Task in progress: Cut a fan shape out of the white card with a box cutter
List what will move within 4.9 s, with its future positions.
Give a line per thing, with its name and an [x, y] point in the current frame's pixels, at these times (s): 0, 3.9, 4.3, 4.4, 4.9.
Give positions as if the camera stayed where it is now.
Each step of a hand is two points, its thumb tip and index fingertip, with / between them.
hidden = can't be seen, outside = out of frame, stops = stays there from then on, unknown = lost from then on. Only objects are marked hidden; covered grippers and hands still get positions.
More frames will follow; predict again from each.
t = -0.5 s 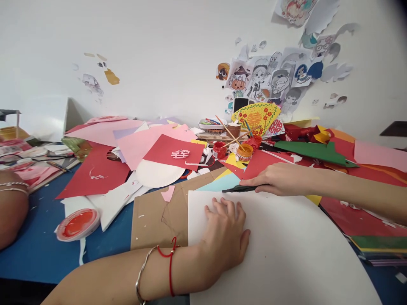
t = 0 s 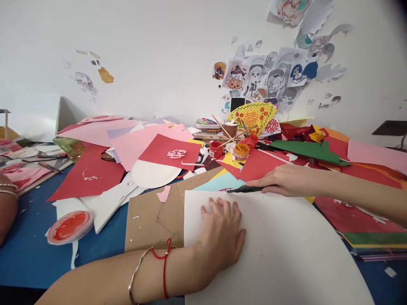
white fan-shaped card: [273, 250] [269, 251] [268, 238] [268, 229] [345, 112]
black box cutter: [253, 189] hidden [327, 193] [320, 190] [335, 200]
left hand: [244, 230]/[235, 203] [240, 224]/[234, 204] [250, 197]/[235, 190] [247, 178]/[233, 182] [235, 106]/[235, 123]

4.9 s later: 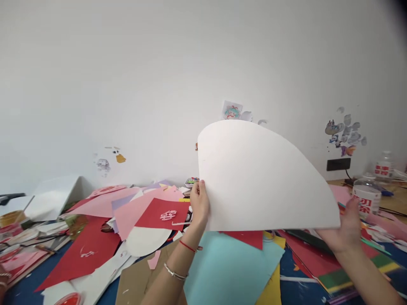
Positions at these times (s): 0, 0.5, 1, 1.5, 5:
white fan-shaped card: [258, 180] [247, 197] [249, 204] [250, 202] [235, 280]
left hand: [202, 182]/[205, 190] [200, 187]/[202, 186] [202, 176]/[211, 180] [198, 179]/[204, 183] [242, 286]/[243, 262]
right hand: [353, 198]/[316, 188] [285, 200]/[286, 193] [288, 204]/[287, 197] [291, 204]/[290, 196] unknown

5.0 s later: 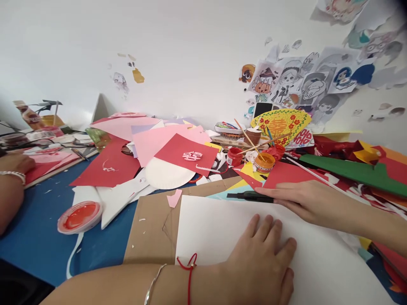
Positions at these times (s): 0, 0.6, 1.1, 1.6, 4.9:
white fan-shaped card: [280, 258] [279, 258] [283, 263] [285, 268] [283, 280]
black box cutter: hidden hidden [256, 198] [264, 201] [394, 204]
left hand: [299, 277]/[295, 241] [298, 277]/[294, 241] [299, 276]/[296, 242] [299, 277]/[297, 242] [305, 235]/[297, 209]

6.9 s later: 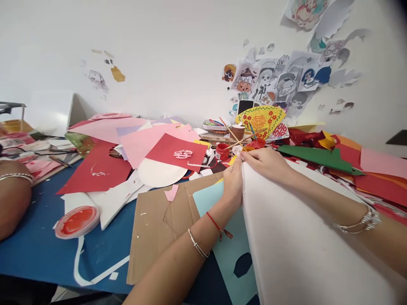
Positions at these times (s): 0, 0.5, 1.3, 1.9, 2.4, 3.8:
white fan-shaped card: [308, 241] [334, 246] [333, 254] [384, 270] [382, 273] hidden
thin white card strip: hidden [253, 226] [245, 238] [272, 247] [264, 248] hidden
left hand: [241, 154]/[246, 167] [255, 153]/[259, 158] [249, 152]/[258, 156] [280, 191]/[283, 176] [277, 200]/[286, 178] [247, 160]/[249, 164]
right hand: [242, 153]/[256, 166] [249, 143]/[260, 158] [249, 139]/[264, 156] [267, 133]/[291, 147] [265, 136]/[291, 150] unknown

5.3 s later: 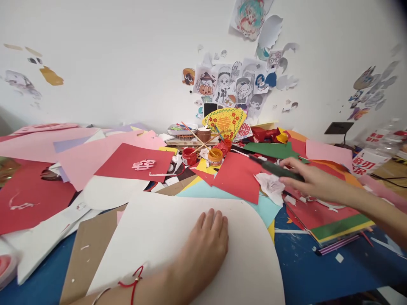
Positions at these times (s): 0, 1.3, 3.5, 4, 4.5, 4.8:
white fan-shaped card: [191, 250] [194, 264] [191, 258] [198, 257] [215, 244] [244, 231]
black box cutter: hidden [231, 202] hidden [296, 184] [302, 191] hidden
left hand: [222, 235]/[227, 220] [225, 246]/[227, 224] [223, 245]/[226, 223] [238, 221]/[234, 197] [236, 179]/[222, 180] [230, 145]/[228, 154]

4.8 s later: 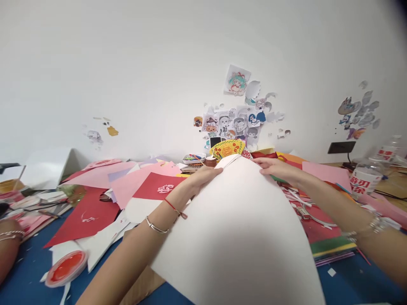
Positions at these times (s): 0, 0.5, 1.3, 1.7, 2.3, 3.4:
white fan-shaped card: [238, 237] [269, 232] [252, 231] [251, 229] [246, 231] [267, 236]
tapered white card strip: hidden [208, 223] [198, 229] [198, 225] [195, 220] [151, 186]
left hand: [224, 172]/[224, 178] [215, 189]/[215, 192] [205, 191]/[209, 193] [207, 192]/[208, 195] [203, 192]/[198, 196] [183, 183]/[168, 171]
right hand: [261, 174]/[249, 163] [237, 174]/[225, 172] [229, 173]/[223, 174] [229, 172]/[225, 175] [233, 176]/[230, 180] [238, 169]/[234, 173]

